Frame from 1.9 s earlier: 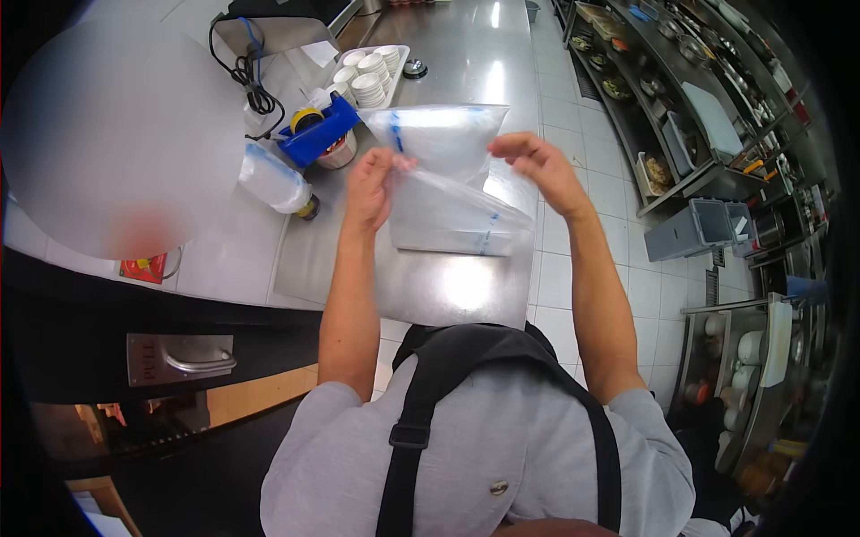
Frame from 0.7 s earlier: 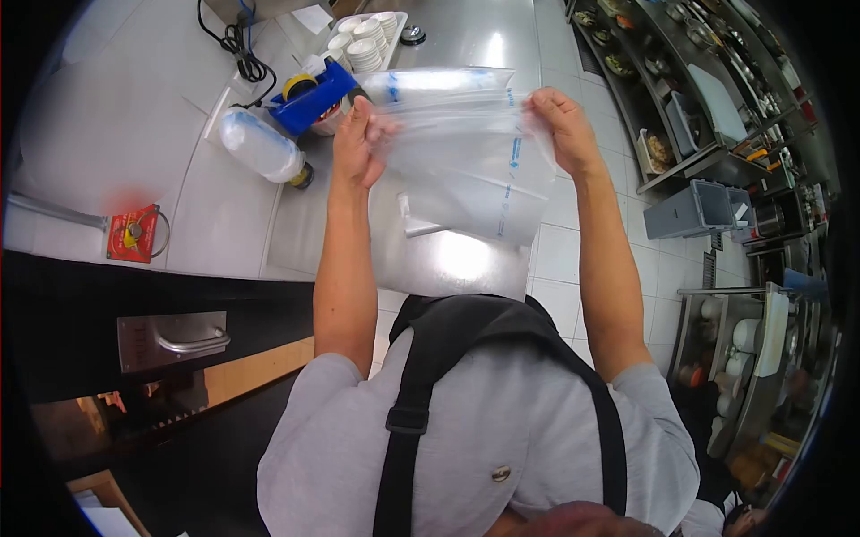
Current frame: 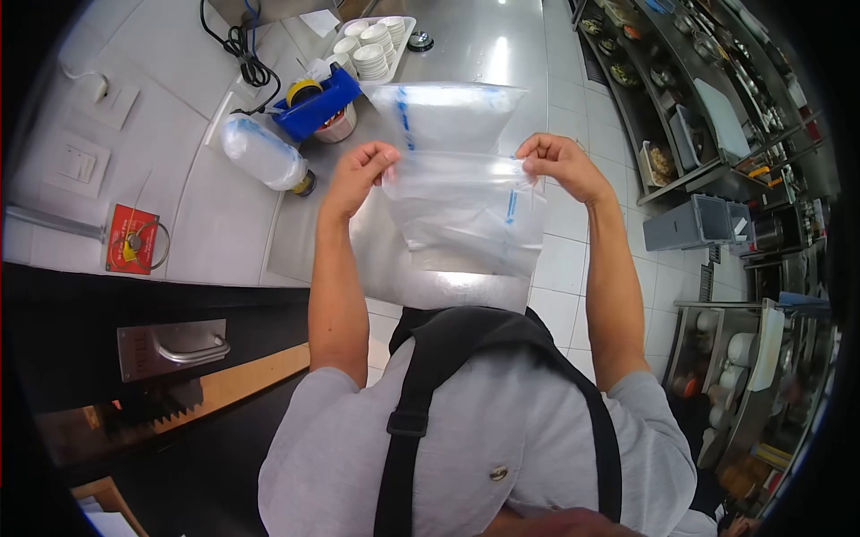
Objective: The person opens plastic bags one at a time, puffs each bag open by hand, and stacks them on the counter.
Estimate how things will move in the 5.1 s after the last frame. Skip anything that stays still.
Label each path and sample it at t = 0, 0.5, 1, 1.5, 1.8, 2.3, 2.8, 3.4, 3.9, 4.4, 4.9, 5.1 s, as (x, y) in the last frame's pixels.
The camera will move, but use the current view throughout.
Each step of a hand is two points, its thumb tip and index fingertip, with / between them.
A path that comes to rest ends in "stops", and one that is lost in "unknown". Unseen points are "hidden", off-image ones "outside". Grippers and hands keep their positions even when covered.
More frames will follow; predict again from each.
clear plastic bag with blue print: (466, 212) (438, 175) (448, 119) (448, 107) (447, 122) stops
clear plastic bag with blue print: hidden hidden hidden hidden hidden (471, 224) (475, 276) (509, 254) (524, 290) (551, 256) (552, 235) (535, 233)
folded bundle of flat plastic bags: (464, 258) (464, 258) (464, 258) (464, 258) (464, 258) (486, 231) (496, 234) stops
left hand: (396, 149)/(399, 158) (381, 89)/(386, 91) (358, 102)/(386, 97) (363, 84)/(389, 80) (441, 136)/(419, 113) (428, 215)/(421, 199) (436, 278)/(433, 259) (479, 285)/(473, 274) (487, 268)/(473, 257) (504, 238)/(496, 238) (522, 157)/(516, 163) (506, 147)/(510, 148)
right hand: (530, 153)/(531, 157) (504, 88)/(499, 94) (491, 133)/(488, 108) (483, 116)/(498, 80) (453, 149)/(478, 112) (515, 216)/(521, 209) (522, 262)/(529, 250) (499, 287)/(514, 271) (549, 273)/(550, 265) (581, 237)/(581, 237) (616, 175)/(606, 178) (610, 162)/(600, 167)

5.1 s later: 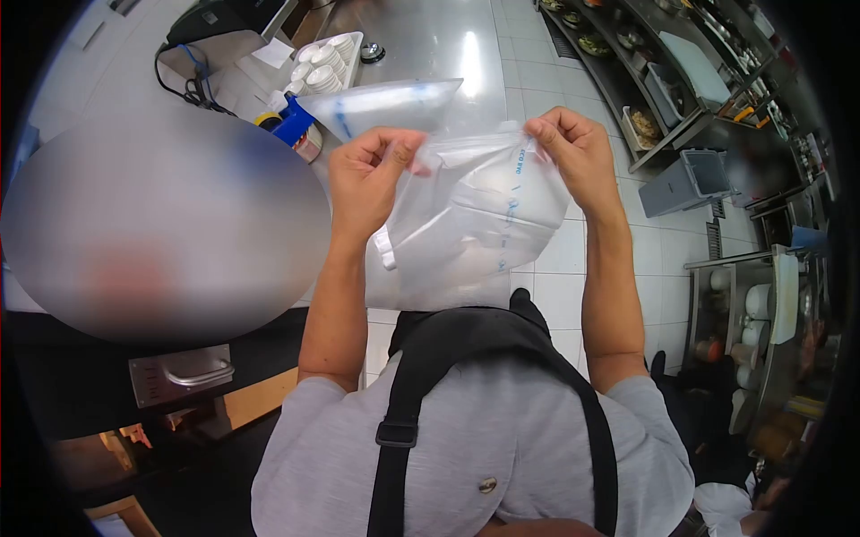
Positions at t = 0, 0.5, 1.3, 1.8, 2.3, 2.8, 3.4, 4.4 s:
clear plastic bag with blue print: (464, 215) (487, 232) (506, 284) (492, 240) (473, 212) (446, 200) (394, 196) (392, 142)
left hand: (411, 137)/(422, 137) (436, 162)/(430, 149) (474, 235)/(473, 209) (431, 222)/(429, 203) (395, 187)/(401, 184) (334, 190)/(350, 206) (330, 197)/(333, 205) (322, 99)/(321, 99)
right hand: (532, 125)/(526, 133) (513, 145)/(511, 140) (520, 237)/(517, 225) (513, 228)/(513, 219) (516, 174)/(512, 183) (493, 137)/(491, 154) (454, 112)/(443, 130) (430, 80)/(431, 90)

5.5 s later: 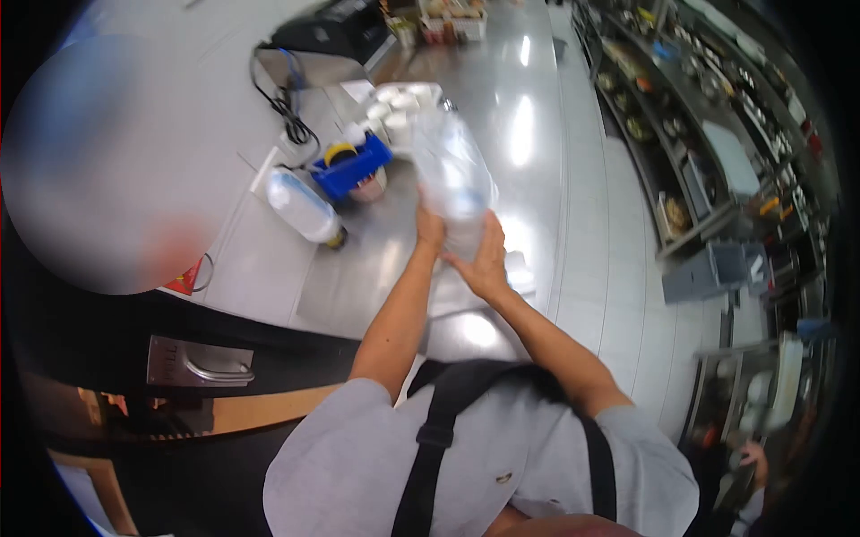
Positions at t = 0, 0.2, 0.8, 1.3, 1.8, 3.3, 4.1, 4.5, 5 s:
clear plastic bag with blue print: (454, 172) (450, 181) (455, 190) (462, 191) (474, 204) stops
clear plastic bag with blue print: hidden hidden hidden hidden hidden (487, 301) (485, 304) (479, 308) (479, 274)
left hand: (403, 189)/(415, 176) (365, 211)/(397, 185) (452, 228)/(437, 203) (442, 188)/(423, 173) (462, 229)/(440, 197) (459, 279)/(453, 276) (451, 271)/(448, 273) (443, 274)/(436, 283) (393, 228)/(397, 243)
right hand: (454, 252)/(483, 215) (489, 246)/(518, 209) (472, 224)/(476, 188) (469, 193)/(482, 173) (485, 239)/(503, 198) (529, 277)/(531, 280) (533, 267)/(532, 270) (532, 296)/(533, 302) (548, 239)/(544, 248)

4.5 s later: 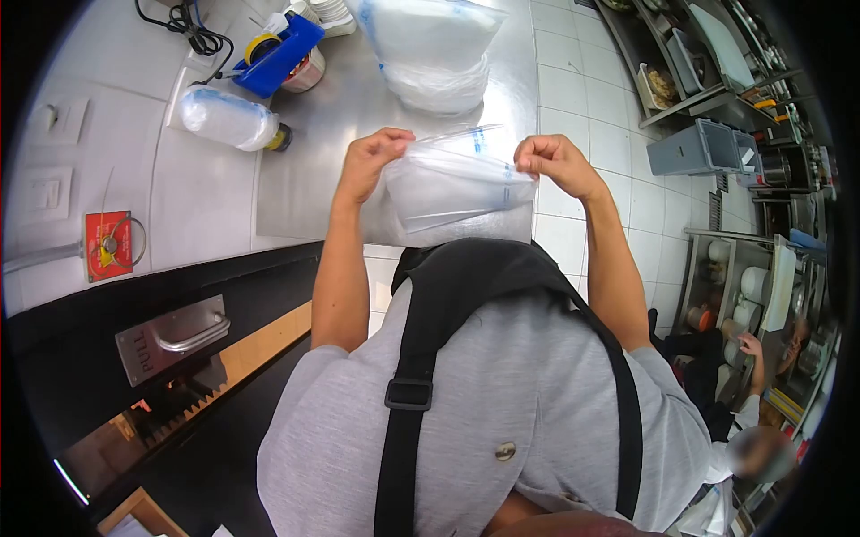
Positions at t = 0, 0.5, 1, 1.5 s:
clear plastic bag with blue print: (457, 181) (451, 136) (413, 87) (417, 30)
left hand: (405, 147)/(398, 160) (321, 100)/(332, 118) outside (347, 17)/(361, 22)
right hand: (523, 161)/(524, 167) (540, 84)/(536, 96) (506, 8)/(500, 15) (484, 48)/(485, 41)

